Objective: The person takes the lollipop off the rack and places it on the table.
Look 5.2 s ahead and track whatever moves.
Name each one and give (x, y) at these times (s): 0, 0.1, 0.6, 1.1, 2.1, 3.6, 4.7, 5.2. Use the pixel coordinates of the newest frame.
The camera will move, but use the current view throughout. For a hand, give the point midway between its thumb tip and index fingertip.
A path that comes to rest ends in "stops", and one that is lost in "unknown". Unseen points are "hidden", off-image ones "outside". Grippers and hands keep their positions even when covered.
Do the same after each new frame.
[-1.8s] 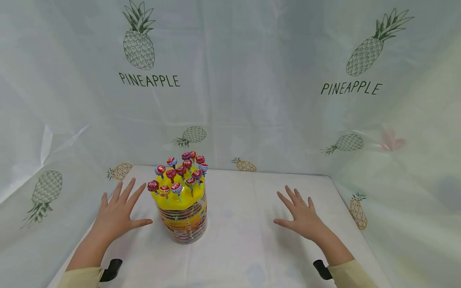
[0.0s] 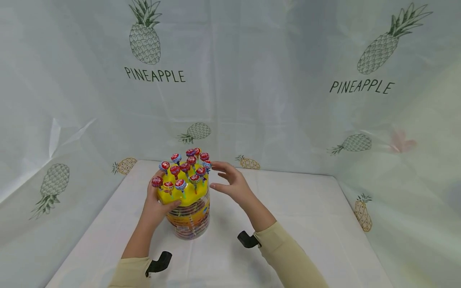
blue lollipop with yellow stick: (207, 166) (207, 166) (205, 164) (221, 167) (225, 200) (225, 211) stops
right hand: (211, 175) (210, 175) (207, 173) (222, 174) (225, 204) (224, 215) (218, 179) (208, 165)

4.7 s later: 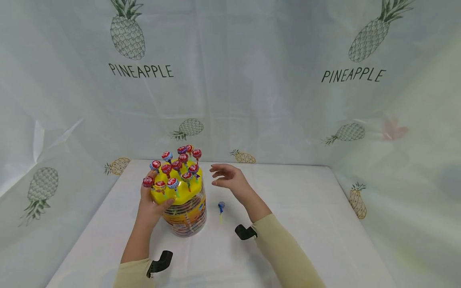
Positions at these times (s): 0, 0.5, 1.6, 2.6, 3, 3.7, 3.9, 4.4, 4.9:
red lollipop with red stick: (197, 154) (196, 154) (205, 153) (228, 192) (229, 203) (229, 206) stops
right hand: (211, 176) (200, 163) (206, 157) (228, 195) (229, 207) (228, 210) stops

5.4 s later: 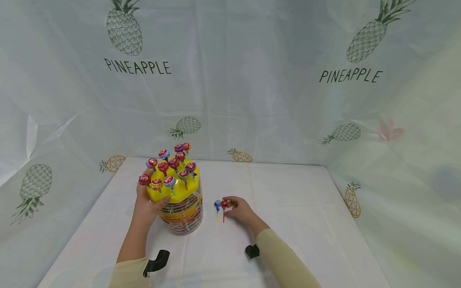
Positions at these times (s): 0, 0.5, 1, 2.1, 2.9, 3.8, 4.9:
orange lollipop with green stick: (187, 147) (187, 147) (187, 147) (187, 147) (190, 143) (227, 166) (235, 201)
right hand: (223, 209) (228, 206) (219, 174) (186, 153) (189, 148) (228, 170) (235, 206)

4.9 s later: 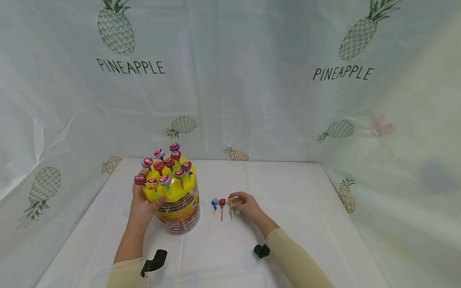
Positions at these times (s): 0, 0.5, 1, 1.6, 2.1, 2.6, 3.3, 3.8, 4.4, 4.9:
purple lollipop with green stick: (186, 166) (186, 166) (186, 166) (186, 166) (186, 166) (186, 166) (186, 167) (187, 167) (201, 162) (220, 170)
right hand: (231, 204) (229, 207) (228, 207) (228, 205) (231, 198) (216, 175) (189, 172) (186, 169) (201, 162) (221, 171)

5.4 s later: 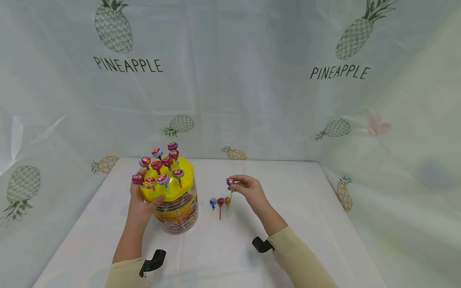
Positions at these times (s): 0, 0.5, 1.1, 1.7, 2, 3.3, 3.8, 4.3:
purple lollipop with green stick: (230, 183) (237, 191) (235, 200) stops
right hand: (231, 183) (238, 191) (236, 201) (235, 201) (234, 201) (234, 201) (235, 186) (200, 176)

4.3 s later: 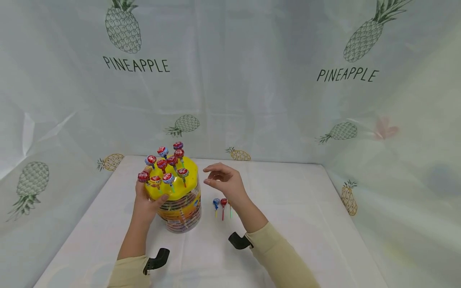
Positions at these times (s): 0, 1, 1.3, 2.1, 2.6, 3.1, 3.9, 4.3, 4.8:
green lollipop with red stick: (183, 173) (193, 170) (209, 174) (241, 190) (247, 199) stops
right hand: (205, 176) (192, 171) (208, 174) (241, 191) (247, 200) stops

